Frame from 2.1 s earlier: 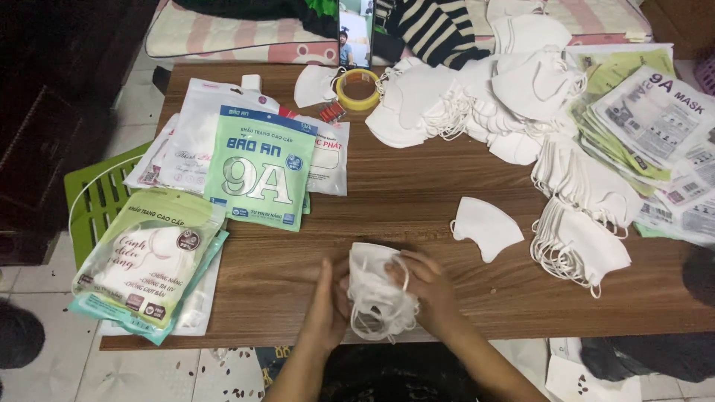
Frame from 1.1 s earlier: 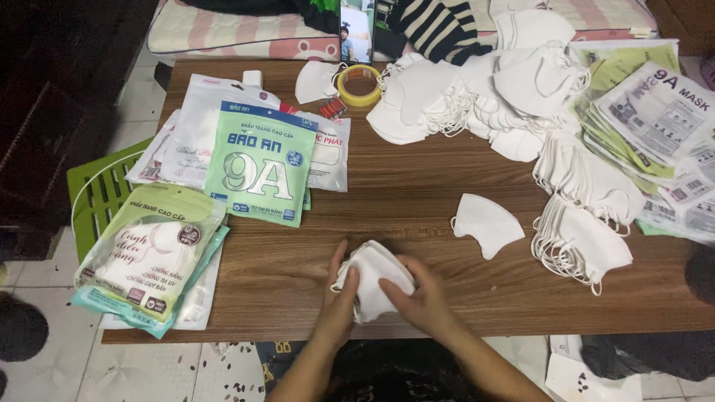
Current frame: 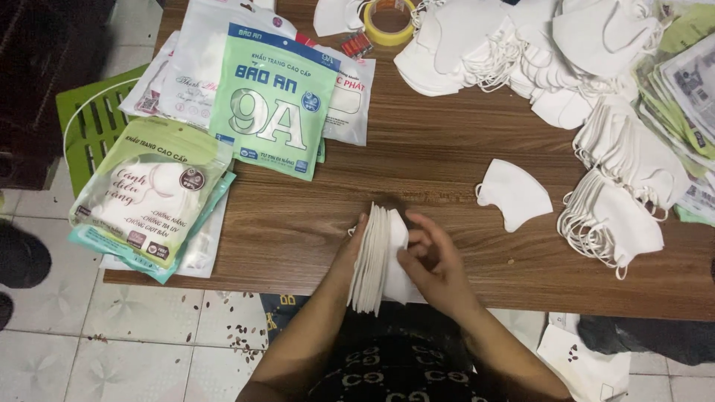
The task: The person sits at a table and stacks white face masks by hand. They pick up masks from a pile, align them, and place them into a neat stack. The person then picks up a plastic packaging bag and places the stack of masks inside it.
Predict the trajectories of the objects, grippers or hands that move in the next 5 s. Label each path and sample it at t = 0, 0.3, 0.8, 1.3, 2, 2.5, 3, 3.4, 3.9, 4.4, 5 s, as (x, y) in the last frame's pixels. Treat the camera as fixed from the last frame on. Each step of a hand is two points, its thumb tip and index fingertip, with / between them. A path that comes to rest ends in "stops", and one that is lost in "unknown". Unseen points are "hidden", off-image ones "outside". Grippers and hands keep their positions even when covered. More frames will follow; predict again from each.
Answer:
left hand: (383, 208)/(407, 232) (370, 215)/(387, 234) (371, 211)/(392, 227) (371, 214)/(396, 227) (373, 220)/(400, 228) (371, 217)/(392, 226) (368, 218)/(391, 227) (374, 216)/(392, 225) stops
right hand: (400, 254)/(408, 218) (394, 261)/(394, 242) (404, 253)/(399, 231) (391, 268)/(397, 240) (409, 251)/(409, 221) (390, 268)/(394, 237) (402, 260)/(392, 249) (397, 262)/(399, 246) (392, 264)/(396, 240) (405, 256)/(394, 242) (389, 273)/(396, 240)

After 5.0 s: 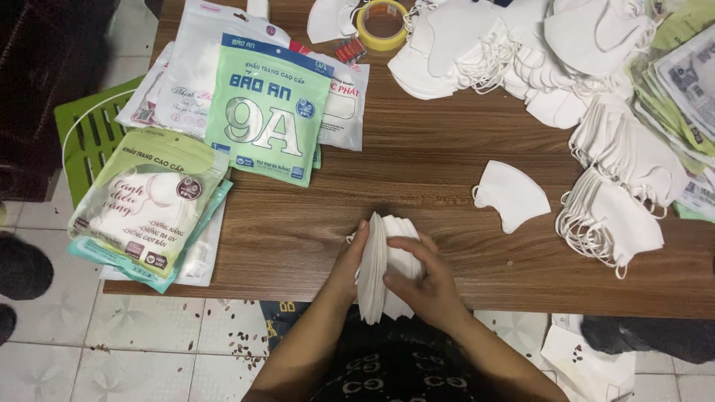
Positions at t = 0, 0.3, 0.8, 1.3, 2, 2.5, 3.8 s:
stack of white face masks: (385, 268) (387, 268) (386, 268) (386, 269) (385, 268) (395, 269) (469, 237)
left hand: (368, 218)/(387, 224) (371, 221)/(391, 229) (364, 222)/(388, 228) (364, 222)/(394, 221) (371, 218)/(387, 226) (380, 213)/(390, 226) (423, 240)/(439, 195)
right hand: (385, 276)/(391, 243) (392, 271)/(394, 242) (395, 268)/(392, 251) (401, 260)/(402, 226) (402, 257)/(391, 241) (404, 262)/(409, 232) (506, 242)/(499, 201)

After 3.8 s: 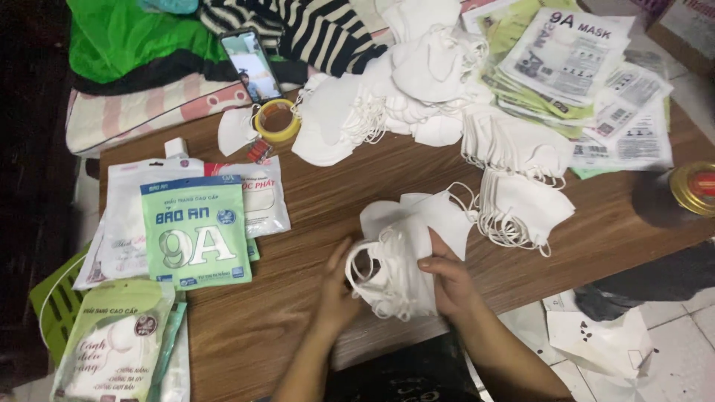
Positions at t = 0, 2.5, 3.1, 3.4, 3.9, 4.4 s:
stack of white face masks: (397, 271) (337, 292) (203, 363) (297, 336) (436, 283) (435, 270)
white 9A MASK plastic bag: (564, 56) (578, 77) (350, 293) (328, 272) (324, 288) (325, 309)
left hand: (365, 288)/(360, 244) (298, 351)/(301, 328) (240, 345)/(246, 334) (306, 362)/(307, 342) (342, 294)/(338, 271) (367, 278)/(362, 271)
right hand: (422, 266)/(408, 231) (541, 92)/(557, 94) (307, 346)/(300, 323) (335, 298)/(312, 298) (444, 292)/(437, 261) (440, 275)/(433, 249)

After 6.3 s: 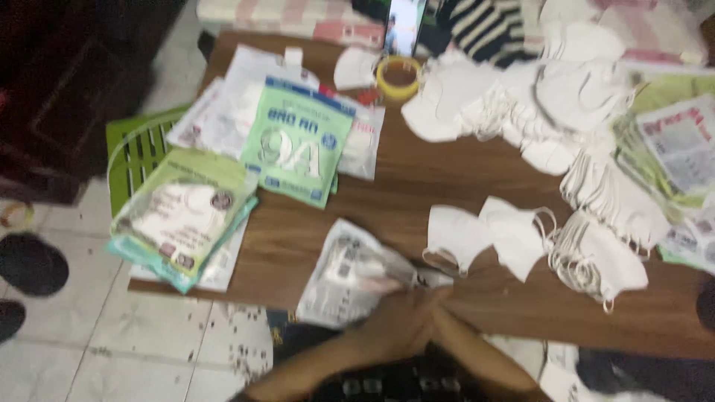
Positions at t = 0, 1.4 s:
stack of white face masks: (374, 279) (207, 189)
white 9A MASK plastic bag: (360, 277) (211, 180)
left hand: (431, 318)/(446, 282) (219, 220)/(151, 211)
right hand: (395, 299)/(390, 282) (447, 264)/(445, 257)

